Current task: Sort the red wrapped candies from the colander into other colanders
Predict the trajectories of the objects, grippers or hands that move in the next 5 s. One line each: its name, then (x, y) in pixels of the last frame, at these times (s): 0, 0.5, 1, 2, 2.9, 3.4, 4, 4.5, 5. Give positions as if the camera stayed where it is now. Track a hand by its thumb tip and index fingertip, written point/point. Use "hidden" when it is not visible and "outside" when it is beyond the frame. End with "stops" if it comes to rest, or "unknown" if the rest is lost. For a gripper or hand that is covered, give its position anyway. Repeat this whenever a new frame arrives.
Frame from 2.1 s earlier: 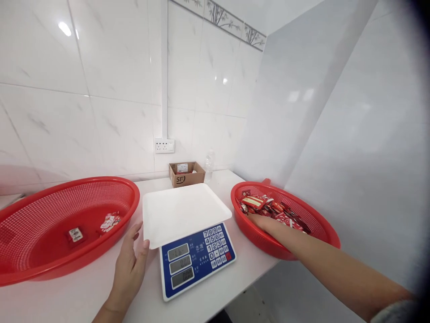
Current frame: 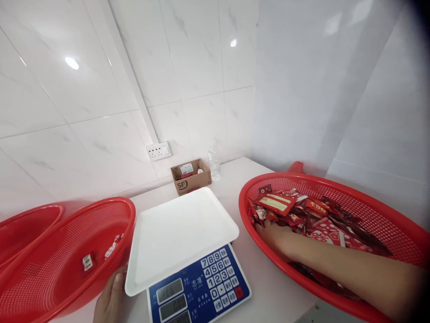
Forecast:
dark red flower-print candy packet: hidden hidden (260, 199) (143, 229) (133, 241) (132, 242) (144, 251) (143, 254) (139, 258)
small red and black candy: hidden hidden hidden (181, 234) (177, 228) (168, 234) hidden hidden (117, 246)
left hand: (121, 270)/(131, 266) (125, 272)/(134, 272) (122, 268)/(131, 266) (137, 229)/(150, 220) (134, 240)/(145, 234) (132, 242)/(144, 236) (144, 257)/(153, 245) (135, 246)/(142, 264) (131, 254)/(145, 265)
right hand: (288, 264)/(259, 231) (264, 236)/(256, 235) (252, 202)/(245, 202) (181, 235)/(175, 216) (185, 228)/(174, 219) (171, 233)/(172, 232) (151, 241)/(161, 249) (139, 253)/(151, 259) (136, 256)/(149, 272)

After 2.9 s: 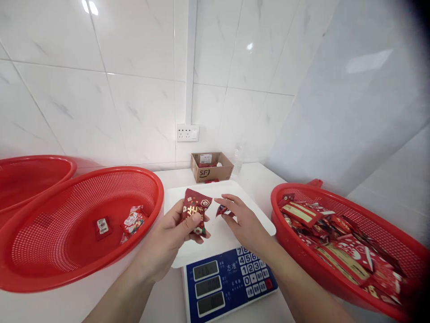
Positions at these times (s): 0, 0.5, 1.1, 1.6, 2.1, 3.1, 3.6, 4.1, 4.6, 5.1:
dark red flower-print candy packet: (196, 213) (196, 214) (206, 226) (214, 228) (215, 231) (219, 227) (223, 234) (221, 232) (219, 226) (217, 229)
small red and black candy: (224, 211) (223, 214) hidden hidden (209, 213) stops
left hand: (202, 211)/(205, 209) (202, 213)/(205, 210) (217, 231)/(215, 222) (208, 218)/(207, 238) (214, 224)/(218, 240) (211, 219)/(219, 241) (218, 230)/(230, 240) (214, 231)/(226, 242) (212, 229)/(213, 238) (209, 234)/(213, 230)
right hand: (226, 213)/(213, 202) (218, 215)/(216, 214) (220, 216)/(216, 227) (219, 226)/(216, 235) (222, 228)/(220, 247) (217, 232)/(209, 244) (215, 231)/(210, 250) (213, 230)/(206, 249) (215, 228)/(208, 227) (217, 233)/(212, 225)

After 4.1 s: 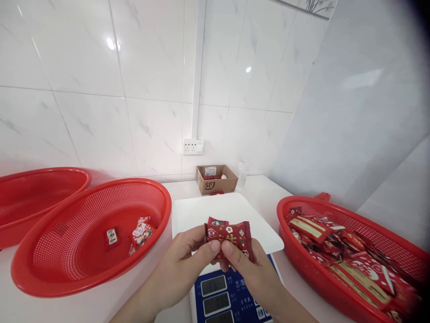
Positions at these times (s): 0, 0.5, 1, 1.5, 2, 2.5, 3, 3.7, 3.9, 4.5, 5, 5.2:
dark red flower-print candy packet: (229, 240) (227, 235) (226, 238) (228, 244) (221, 234) (220, 239) (222, 241) (228, 246) (231, 248) (234, 254) stops
left hand: (223, 239)/(235, 250) (221, 238)/(222, 247) (218, 243)/(221, 239) (223, 249)/(228, 249) (217, 235)/(216, 235) (222, 241)/(221, 243) (223, 243)/(221, 249) (222, 244)/(223, 246) (223, 250)/(227, 247) (223, 263)/(225, 245) (221, 260)/(228, 249) (222, 260)/(228, 250)
right hand: (222, 238)/(215, 257) (223, 236)/(216, 236) (225, 242)/(220, 234) (229, 247)/(228, 247) (224, 236)/(214, 226) (224, 242)/(214, 241) (224, 247)/(211, 238) (225, 250)/(223, 244) (227, 252)/(225, 245) (231, 256)/(228, 249) (229, 260)/(228, 248) (230, 260)/(229, 248)

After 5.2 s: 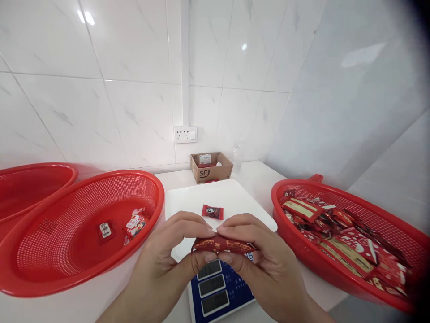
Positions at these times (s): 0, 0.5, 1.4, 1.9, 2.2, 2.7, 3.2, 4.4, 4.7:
dark red flower-print candy packet: (224, 245) (223, 247) (225, 262) (226, 269) (228, 263) (228, 258) (219, 251) (222, 243) (221, 241)
left hand: (211, 250)/(217, 240) (207, 252)/(216, 245) (211, 276)/(217, 266) (211, 284)/(219, 278) (210, 281)/(214, 257) (201, 249)/(207, 218) (197, 254)/(191, 216) (202, 260)/(194, 204) (217, 258)/(219, 232)
right hand: (219, 250)/(217, 238) (238, 257)/(237, 248) (259, 279)/(249, 267) (267, 287)/(257, 275) (268, 274)/(264, 265) (256, 283)/(257, 282) (255, 274)/(254, 266) (238, 237)/(215, 227) (232, 242)/(215, 232)

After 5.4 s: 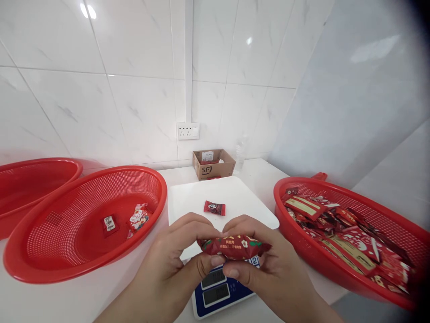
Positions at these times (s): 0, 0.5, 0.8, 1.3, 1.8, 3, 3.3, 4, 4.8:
dark red flower-print candy packet: (233, 247) (238, 253) (239, 254) (241, 256) (207, 217) (203, 217) stops
red candy with white spots: hidden hidden hidden hidden hidden hidden (309, 212) (222, 217) (206, 193)
small red patterned candy: hidden hidden hidden hidden hidden hidden hidden (211, 208) (186, 198)
left hand: (220, 253)/(229, 254) (218, 250)/(235, 252) (219, 252)/(238, 251) (224, 252)/(237, 252) (204, 209)/(199, 199) (204, 223)/(205, 208) (205, 222)/(207, 208) (215, 215)/(215, 196) (189, 192)/(191, 192)
right hand: (219, 266)/(225, 253) (214, 272)/(223, 257) (219, 269)/(220, 260) (222, 276)/(223, 271) (229, 208)/(223, 205) (293, 227)/(292, 222) (304, 215)/(300, 211) (217, 226)/(208, 220) (215, 194)/(212, 181)

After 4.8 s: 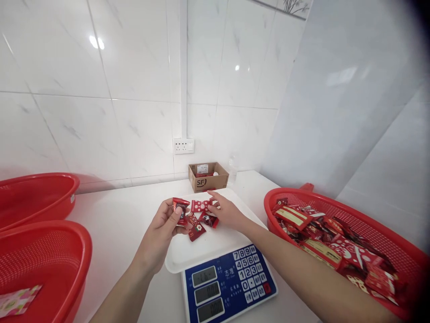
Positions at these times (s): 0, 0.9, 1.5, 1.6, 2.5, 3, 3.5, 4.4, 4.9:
dark red flower-print candy packet: (197, 231) (211, 237) (196, 232) (194, 229) (190, 227) stops
small red patterned candy: (180, 209) (191, 216) hidden hidden (205, 221) stops
left hand: (183, 204)/(185, 204) (206, 243)/(213, 232) (193, 231)/(200, 228) (191, 230)/(198, 227) (186, 212)/(188, 210) (187, 212)/(188, 212) (191, 217)/(190, 215) (195, 222)/(193, 219) (194, 224)/(193, 220)
right hand: (209, 206)/(206, 193) (217, 224)/(208, 220) (205, 237)/(195, 237) (202, 234)/(193, 235) (290, 229)/(288, 238) (285, 237)/(284, 244) unknown

